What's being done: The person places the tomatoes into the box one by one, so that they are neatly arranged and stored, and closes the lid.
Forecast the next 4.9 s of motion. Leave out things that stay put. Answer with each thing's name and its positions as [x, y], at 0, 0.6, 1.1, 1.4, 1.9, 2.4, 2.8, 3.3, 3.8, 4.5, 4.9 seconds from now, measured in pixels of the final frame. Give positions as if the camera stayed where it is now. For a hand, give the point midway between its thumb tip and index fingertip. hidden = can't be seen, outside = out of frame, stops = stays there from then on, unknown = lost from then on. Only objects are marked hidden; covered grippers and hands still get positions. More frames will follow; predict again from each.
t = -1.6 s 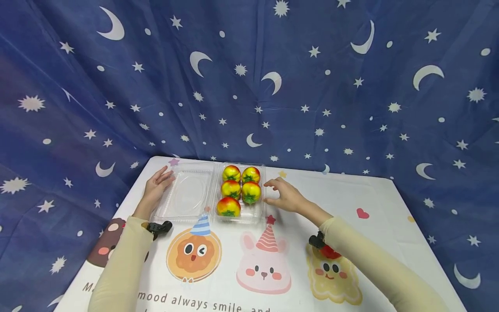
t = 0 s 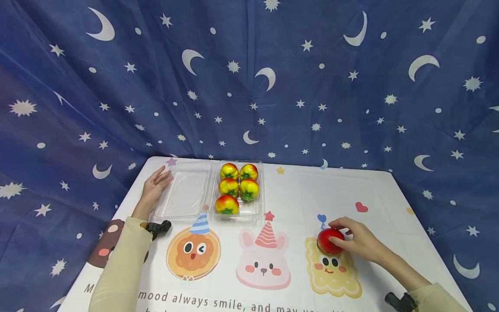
red-yellow tomato: [330, 241] [335, 238] [337, 236] [342, 235] [339, 222] [292, 195] [263, 189] [249, 203] stops
left hand: [167, 172] [167, 172] [166, 172] [167, 172] [166, 172] [167, 172] [166, 172] [166, 172] [167, 172] [164, 163] [163, 154]
right hand: [328, 233] [332, 236] [331, 235] [336, 233] [337, 219] [292, 193] [263, 186] [249, 199] [250, 201] [250, 202] [251, 197]

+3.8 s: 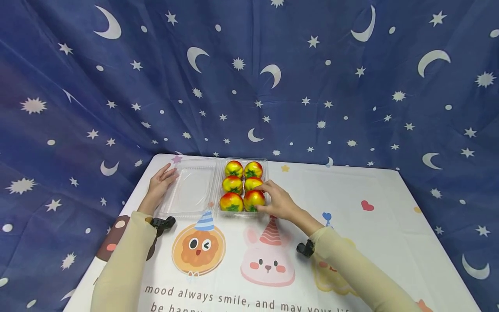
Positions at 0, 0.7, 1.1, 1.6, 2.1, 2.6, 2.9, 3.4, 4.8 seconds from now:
clear plastic hinged box lid: [191, 188] [190, 185] [187, 181] [192, 172] [209, 167] [231, 169] [239, 173] [244, 180] [242, 184]
left hand: [172, 169] [169, 161] [169, 152] [179, 139] [207, 133] [228, 137] [238, 144] [248, 152] [259, 166]
right hand: [254, 199] [255, 200] [256, 194] [264, 194] [271, 196] [275, 197] [276, 197] [274, 193] [264, 161]

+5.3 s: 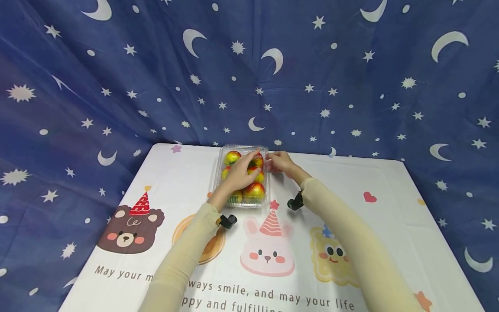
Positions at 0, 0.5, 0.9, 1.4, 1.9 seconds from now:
right hand: [266, 157] [268, 190] [266, 204] stops

